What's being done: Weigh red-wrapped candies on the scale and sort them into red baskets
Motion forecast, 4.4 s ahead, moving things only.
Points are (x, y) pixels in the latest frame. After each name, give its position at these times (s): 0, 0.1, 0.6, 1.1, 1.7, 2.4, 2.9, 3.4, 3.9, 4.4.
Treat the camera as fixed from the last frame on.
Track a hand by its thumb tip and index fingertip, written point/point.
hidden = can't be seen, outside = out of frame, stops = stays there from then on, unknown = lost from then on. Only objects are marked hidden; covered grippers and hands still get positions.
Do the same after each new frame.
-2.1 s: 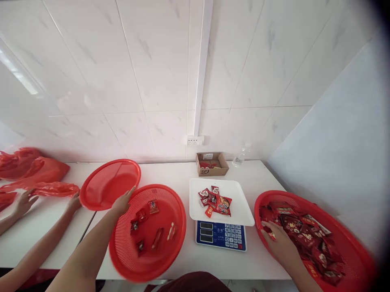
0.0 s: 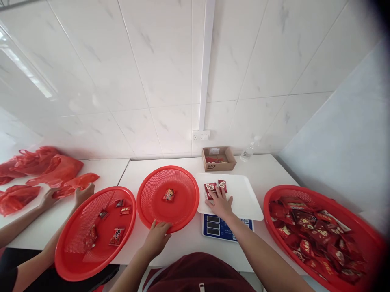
red plastic basket: (168, 199) (168, 199) (168, 199) (168, 199) (169, 199) (160, 182) stops
small orange-red candy: (219, 205) (220, 205) (222, 205) (170, 213) (170, 213) hidden hidden hidden hidden hidden
red candy with white lettering: (210, 187) (210, 188) (210, 185) (207, 184) (226, 184) hidden hidden hidden hidden hidden
red candy with white lettering: (222, 185) (221, 185) (220, 185) (179, 195) stops
left hand: (169, 235)/(173, 227) (169, 235)/(173, 228) (170, 235)/(174, 227) (169, 234)/(173, 227) (174, 234)/(175, 227) (177, 207)/(175, 198) (199, 231)/(198, 219) (216, 239)/(213, 228) (226, 247)/(223, 235) (233, 240)/(231, 228)
right hand: (207, 199)/(208, 189) (209, 199)/(209, 191) (217, 189)/(217, 191) (202, 184)/(206, 176) (222, 185)/(221, 187) (286, 222)/(288, 215) unknown

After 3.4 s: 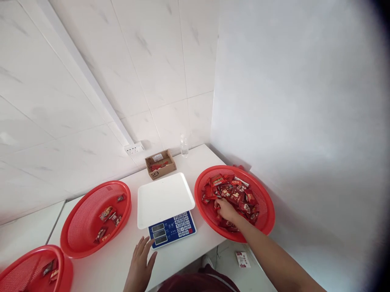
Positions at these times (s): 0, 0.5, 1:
left hand: (154, 251)/(155, 239) (162, 254)/(162, 242) (161, 246)/(162, 233)
right hand: (220, 210)/(215, 207) (223, 193)/(223, 187) (216, 207)/(215, 196)

